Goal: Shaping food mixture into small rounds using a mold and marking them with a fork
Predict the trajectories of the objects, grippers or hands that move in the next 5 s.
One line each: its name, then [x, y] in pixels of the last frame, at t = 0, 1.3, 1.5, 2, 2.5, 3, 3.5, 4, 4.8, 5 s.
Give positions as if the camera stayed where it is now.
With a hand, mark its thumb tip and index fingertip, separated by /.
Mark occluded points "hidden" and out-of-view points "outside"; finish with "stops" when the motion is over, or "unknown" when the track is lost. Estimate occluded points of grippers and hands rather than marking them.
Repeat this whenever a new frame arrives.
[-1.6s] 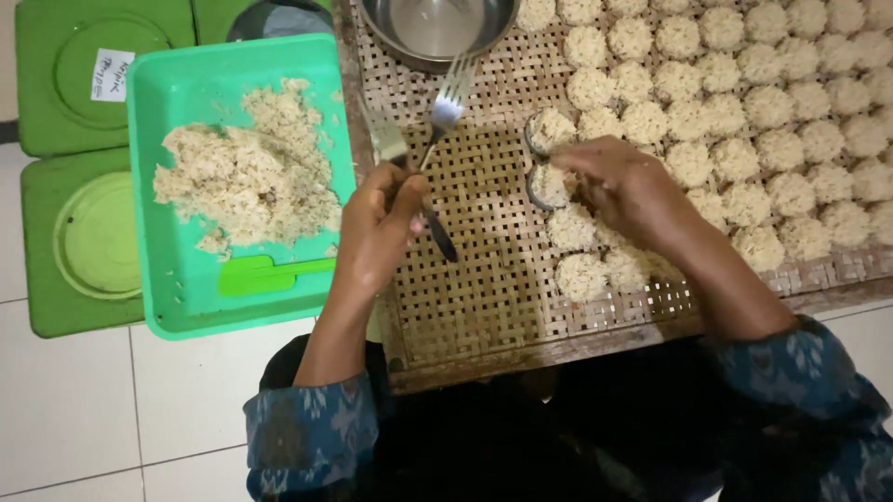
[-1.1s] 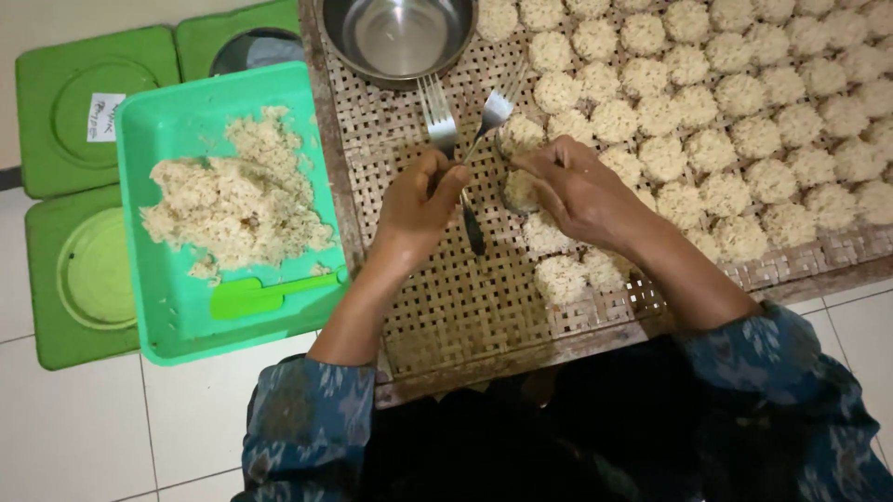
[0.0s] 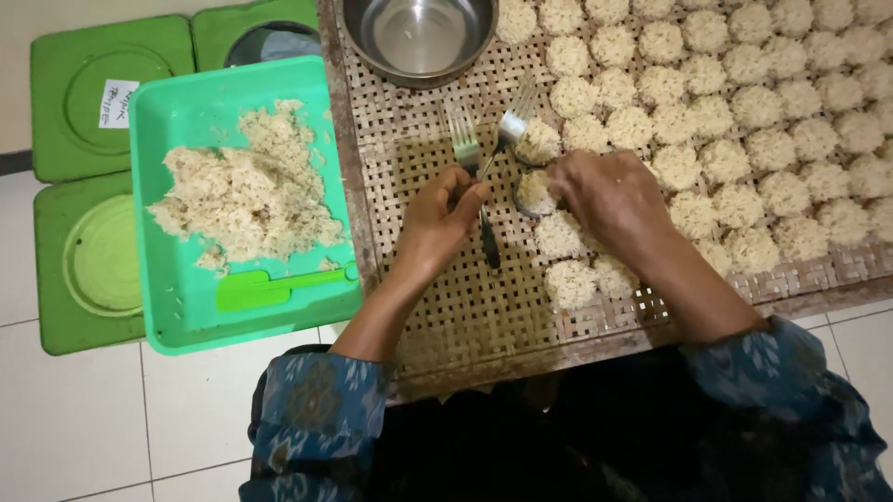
metal fork with wide handle: [474, 181] [622, 143] [607, 145] [620, 138] [623, 130] [628, 136] [625, 136] [619, 139] [617, 142] [614, 148]
metal fork: [493, 158] [489, 169] [490, 172] [493, 169] [498, 177] [499, 176] [500, 167] [501, 178] [490, 160] [474, 162]
left hand: [475, 187]/[476, 196] [464, 184]/[477, 165] [462, 188]/[482, 175] [473, 182]/[487, 169] [483, 190]/[493, 176] [481, 191]/[487, 178] [481, 188]/[491, 173] [484, 190]/[496, 177] [468, 178]/[484, 162] [451, 176]/[466, 165]
right hand: [558, 176]/[570, 175] [662, 133]/[657, 127] [648, 134]/[642, 130] [664, 127]/[657, 119] [662, 127]/[656, 119] [665, 133]/[656, 125] [661, 127]/[656, 122] [656, 130]/[651, 124] [650, 136]/[645, 131] [641, 147]/[637, 141]

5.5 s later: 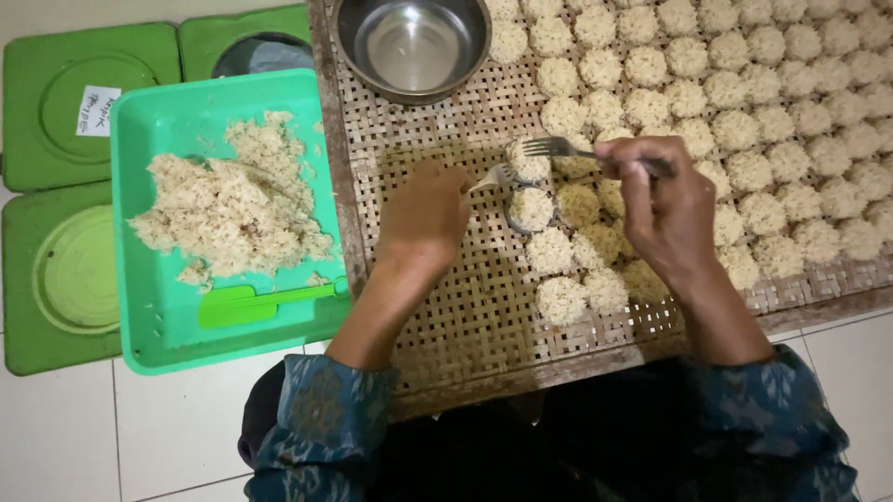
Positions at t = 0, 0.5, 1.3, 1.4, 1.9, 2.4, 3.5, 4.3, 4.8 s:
metal fork with wide handle: [596, 156] [588, 173] [589, 153] [579, 157] [599, 150] [595, 155] [582, 172] [633, 154] [604, 166]
metal fork: [472, 188] [477, 186] [480, 189] [478, 180] [481, 181] [476, 187] [464, 180] [494, 185] [495, 196]
left hand: [458, 202]/[467, 190] [457, 197]/[472, 188] [465, 199]/[479, 192] [455, 195]/[470, 181] [459, 197]/[477, 181] [457, 197]/[472, 188] [445, 195]/[454, 185] [477, 197]/[483, 189] [471, 206]/[491, 199]
right hand: [634, 156]/[626, 150] [620, 174]/[610, 166] [625, 159]/[616, 153] [610, 160]/[603, 154] [635, 150]/[627, 147] [625, 155]/[612, 147] [612, 176]/[602, 169] [672, 144]/[670, 141] [640, 158]/[632, 156]

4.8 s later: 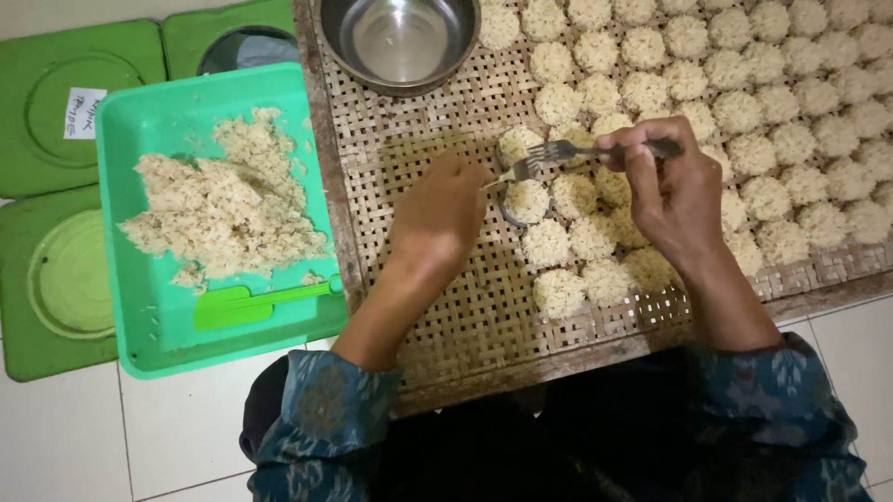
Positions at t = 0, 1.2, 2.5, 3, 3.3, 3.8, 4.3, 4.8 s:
metal fork with wide handle: [603, 151] [596, 184] [599, 200] [624, 188] [602, 195] [592, 187] [590, 188] [575, 203]
metal fork: [490, 184] [470, 210] [474, 220] [478, 217] [482, 216] [466, 208] stops
left hand: [466, 195]/[487, 187] [449, 219]/[463, 216] [445, 223]/[461, 234] [461, 222]/[471, 226] [457, 220]/[476, 221] [445, 211]/[460, 210] [437, 213]/[448, 212] [434, 219]/[447, 234]
right hand: [640, 141]/[632, 139] [629, 166]/[631, 162] [622, 190]/[617, 189] [641, 177]/[644, 172] [631, 179]/[630, 180] [624, 180]/[624, 175] [622, 180]/[615, 175] [603, 199]/[603, 197]

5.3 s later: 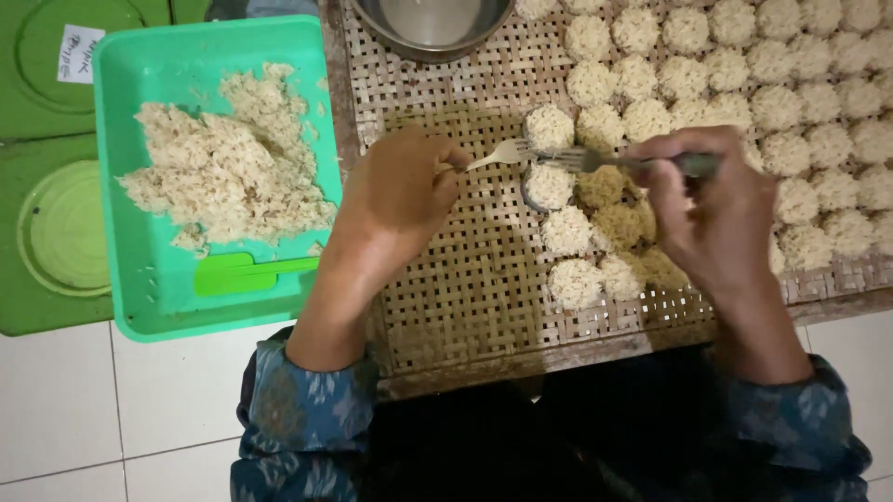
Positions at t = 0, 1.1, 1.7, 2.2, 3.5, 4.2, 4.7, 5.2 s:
metal fork with wide handle: [628, 162] [593, 178] [630, 169] [661, 162] [634, 184] [616, 184] [600, 191] [623, 170]
metal fork: [473, 165] [462, 161] [494, 180] [495, 182] [481, 194] [481, 197] [451, 173] [481, 172]
left hand: [446, 176]/[457, 171] [434, 173]/[446, 169] [467, 187]/[485, 197] [475, 186]/[489, 186] [461, 201]/[466, 198] [452, 201]/[474, 208] [426, 186]/[441, 177] [456, 182]/[471, 174]
right hand: [659, 150]/[665, 144] [615, 183]/[611, 174] [664, 162]/[668, 157] [697, 156]/[699, 149] [673, 183]/[668, 179] [646, 189]/[637, 180] [627, 195]/[621, 185] [648, 173]/[644, 167]

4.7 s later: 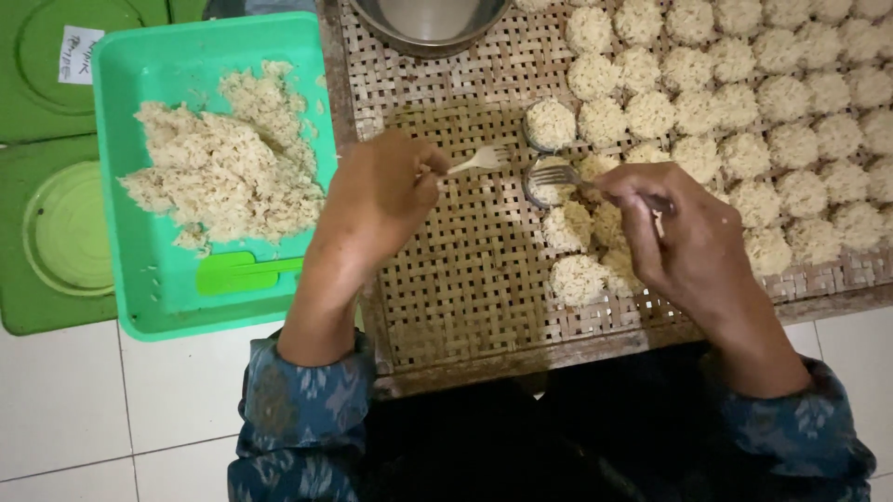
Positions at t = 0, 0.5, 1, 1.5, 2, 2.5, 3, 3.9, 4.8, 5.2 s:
metal fork with wide handle: [600, 187] [623, 166] [652, 157] [631, 129] [625, 130] [648, 129] [640, 132] [667, 123] [676, 116] [659, 130]
metal fork: [451, 170] [481, 169] [484, 160] [489, 151] [493, 149] [507, 151] [511, 152] [514, 145] [483, 139] [471, 138]
left hand: [425, 183]/[440, 174] [456, 179]/[471, 171] [472, 170]/[476, 160] [471, 161]/[484, 148] [472, 169]/[493, 144] [482, 171]/[497, 149] [492, 169]/[505, 151] [496, 165]/[507, 150] [463, 152]/[478, 139] [453, 155]/[462, 144]
right hand: [627, 191]/[621, 181] [648, 169]/[644, 163] [688, 150]/[689, 151] [665, 131]/[656, 126] [660, 134]/[658, 131] [689, 129]/[688, 128] [676, 135]/[674, 132] [703, 127]/[705, 119] [719, 117]/[717, 117] [693, 137]/[693, 128]

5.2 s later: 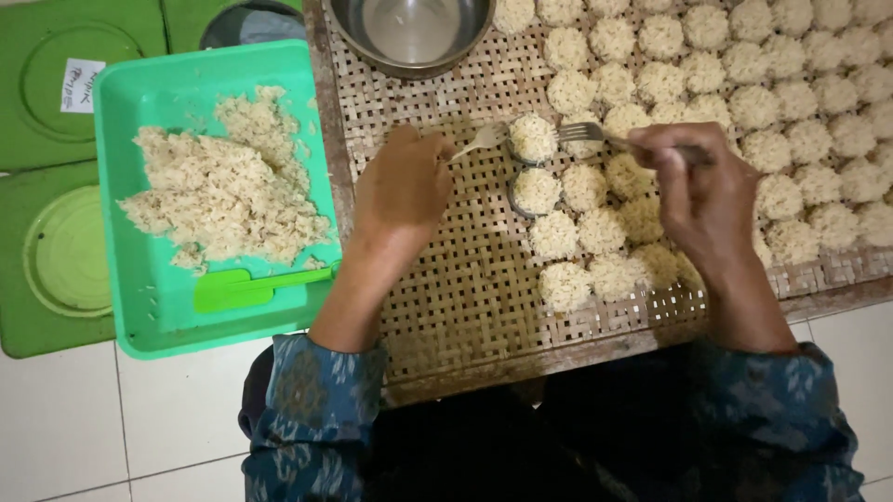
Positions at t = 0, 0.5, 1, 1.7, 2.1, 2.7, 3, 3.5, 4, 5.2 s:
metal fork with wide handle: [631, 142] [625, 154] [597, 155] [495, 150] [376, 126] [337, 124] [331, 121] stops
metal fork: [458, 153] [460, 165] [455, 157] [503, 144] [351, 90] [337, 60] stops
small ring mold: [534, 192] [534, 192] [534, 192] [534, 192] [532, 191] [535, 194] [555, 140] [521, 94] stops
small ring mold: [532, 141] [532, 141] [532, 141] [532, 141] [532, 141] [532, 141] [532, 141] [532, 141] [532, 141] [519, 82]
left hand: [441, 170]/[449, 159] [440, 177]/[450, 170] [436, 165]/[450, 161] [484, 164]/[505, 157] [368, 96]/[397, 93] [326, 100]/[347, 93] [323, 95]/[347, 91] [325, 102]/[344, 91] stops
right hand: [663, 148]/[662, 139] [662, 149]/[659, 149] [631, 153]/[631, 152] [567, 181]/[560, 191] [528, 196]/[527, 153] [521, 215]/[539, 164] [530, 164]/[536, 124] [508, 123]/[516, 68] [533, 146]/[549, 111] [520, 118]/[503, 79]

